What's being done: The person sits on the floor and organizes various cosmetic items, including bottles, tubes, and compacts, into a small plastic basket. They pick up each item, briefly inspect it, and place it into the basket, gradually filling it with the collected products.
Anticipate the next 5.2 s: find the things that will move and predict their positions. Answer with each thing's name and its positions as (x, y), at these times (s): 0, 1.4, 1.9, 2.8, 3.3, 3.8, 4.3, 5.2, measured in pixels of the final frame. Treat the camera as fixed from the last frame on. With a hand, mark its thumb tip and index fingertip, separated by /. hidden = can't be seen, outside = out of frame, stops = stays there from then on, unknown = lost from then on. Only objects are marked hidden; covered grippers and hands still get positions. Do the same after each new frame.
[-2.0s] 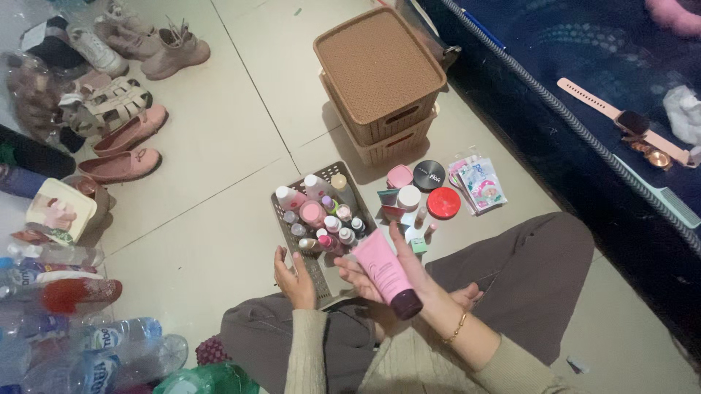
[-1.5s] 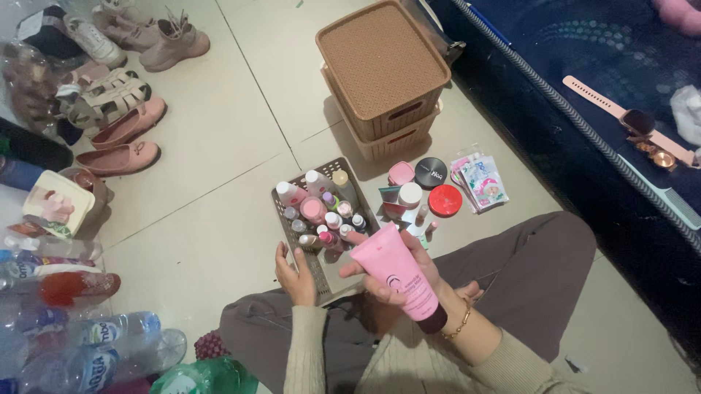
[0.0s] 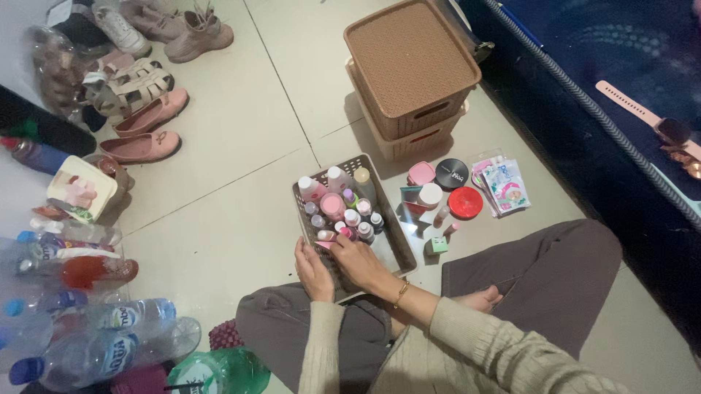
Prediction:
turquoise tube: (410, 196) (346, 268) (332, 263) (373, 249) (412, 261) (412, 261) (400, 246) (362, 265)
left hand: (307, 247)/(301, 238) (310, 248)/(301, 240) (310, 248)/(301, 239) (380, 262)/(346, 233) (398, 265)/(423, 254) (411, 277)/(421, 259) (368, 246)/(368, 239) (317, 265)/(299, 250)
right hand: (336, 255)/(335, 250) (360, 272)/(362, 269) (342, 270)/(349, 269) (392, 238)/(395, 239) (419, 247)/(408, 210) (428, 239)/(423, 208) (437, 256)/(434, 231) (366, 272)/(360, 259)

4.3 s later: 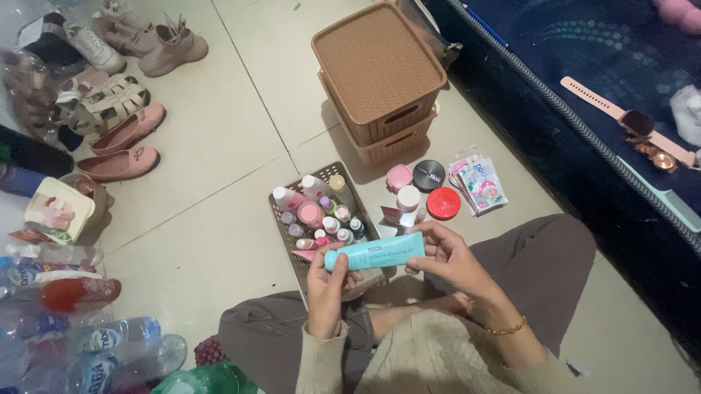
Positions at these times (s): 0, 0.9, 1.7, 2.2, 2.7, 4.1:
turquoise tube: (376, 253) (341, 273) (319, 274) stops
red and white tube: (391, 216) (391, 216) (391, 216) (392, 213) (443, 186) (343, 270)
left hand: (343, 255)/(344, 247) (293, 276)/(275, 262) (303, 283)/(310, 272) (311, 281)/(308, 264) (322, 290)/(305, 268) (309, 289)/(295, 264)
right hand: (412, 261)/(409, 235) (343, 280)/(337, 267) (350, 252)/(351, 249) (400, 208)/(401, 203) (464, 164)/(444, 166) (350, 268)/(349, 259)

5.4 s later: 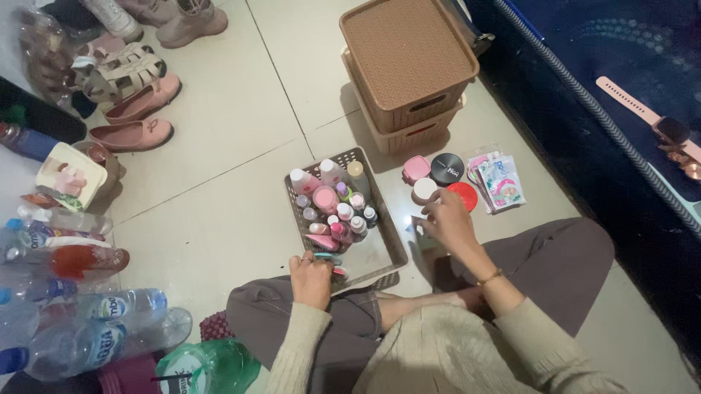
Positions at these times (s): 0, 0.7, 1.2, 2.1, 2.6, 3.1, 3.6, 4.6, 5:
small beige tube with blue cap: (417, 224) (443, 186) (411, 236) (340, 273) (339, 284) (338, 282) (336, 280) hidden hidden
slim clear lip gloss bottle: (437, 210) (437, 210) (437, 210) (437, 210) (437, 210) (437, 210) (438, 211) (375, 205) (374, 199)
left hand: (325, 270)/(328, 273) (328, 273)/(330, 271) (324, 275)/(327, 272) (328, 279)/(328, 270) (330, 287)/(333, 289) (336, 274)/(334, 283) (311, 274)/(314, 269) (329, 263)/(304, 247) (328, 261)/(307, 246)
right hand: (419, 224)/(426, 213) (476, 167)/(462, 167) (431, 188)/(384, 199) (336, 278)/(340, 271) (402, 245)/(398, 236) (475, 214)/(476, 207) (450, 216)/(454, 198) (382, 228)/(381, 218) (382, 228)/(383, 218)

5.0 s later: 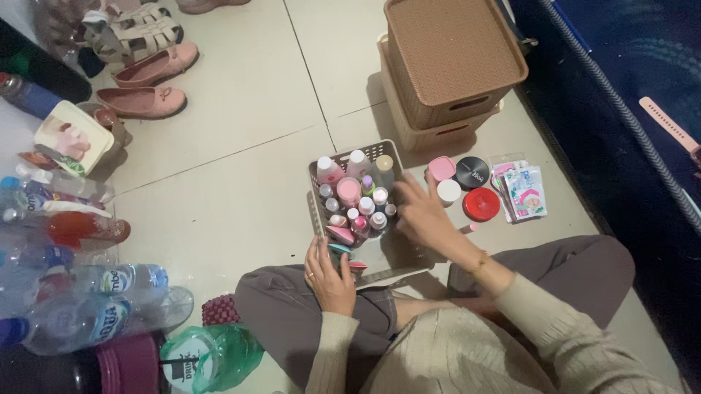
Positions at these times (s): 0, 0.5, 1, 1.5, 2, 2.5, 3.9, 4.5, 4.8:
small pink lipstick: (468, 229) (466, 230) (464, 230) (462, 231) (381, 218) (340, 212) (357, 214) stops
left hand: (345, 255)/(325, 238) (346, 258)/(327, 241) (346, 257)/(326, 240) (344, 257)/(325, 240) (344, 257)/(325, 240) (345, 254)/(326, 238) (351, 232)/(349, 224) (345, 248)/(324, 230) (333, 248)/(310, 232)
right hand: (402, 227)/(404, 217) (397, 192)/(400, 189) (430, 193)/(434, 182) (477, 230)/(473, 217) (387, 222)/(386, 207) (342, 224)/(343, 219) (418, 258)/(419, 239) (366, 239)/(367, 218) (412, 210)/(426, 182)

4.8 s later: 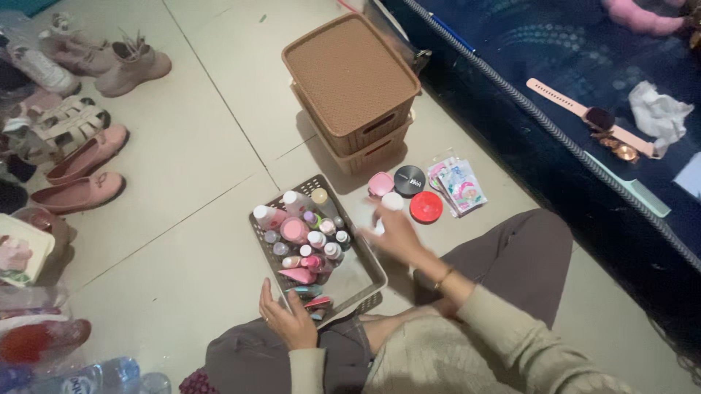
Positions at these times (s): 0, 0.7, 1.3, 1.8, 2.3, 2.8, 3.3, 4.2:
pink jar with white lid: (392, 204) (392, 208) (400, 204) (390, 219) (388, 253) (382, 264) (386, 238) (379, 244)
right hand: (361, 234)/(368, 203) (386, 221)/(392, 195) (414, 189)/(387, 187) (410, 208)/(373, 206) (384, 290)/(381, 226) (376, 296)/(379, 237) (378, 272)/(387, 221) (379, 254)/(391, 230)

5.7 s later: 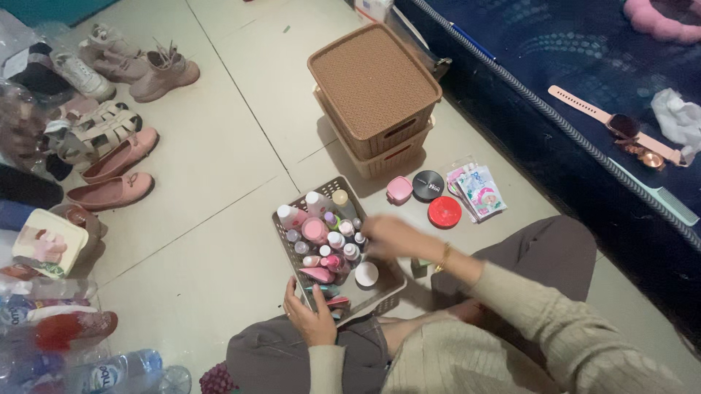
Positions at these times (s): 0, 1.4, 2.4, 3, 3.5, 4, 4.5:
pink jar with white lid: (366, 275) (368, 274) (384, 278) stops
pink square compact: (399, 188) (414, 234) (417, 257) (366, 266) (414, 290) (403, 284) (392, 276)
pink square compact: hidden (419, 241) (418, 265) (425, 257) (413, 270) (407, 270) (402, 269)
left hand: (317, 288)/(292, 279) (386, 277)/(379, 282) (397, 290)/(378, 254) (380, 290)/(335, 253) (417, 314)/(388, 262) (415, 313)/(380, 254) (406, 295)/(400, 284)
right hand: (371, 250)/(366, 240) (417, 256)/(410, 219) (438, 243)/(398, 255) (455, 246)/(398, 250) (438, 268)/(390, 269) (427, 273)/(389, 261) (409, 280)/(383, 261)

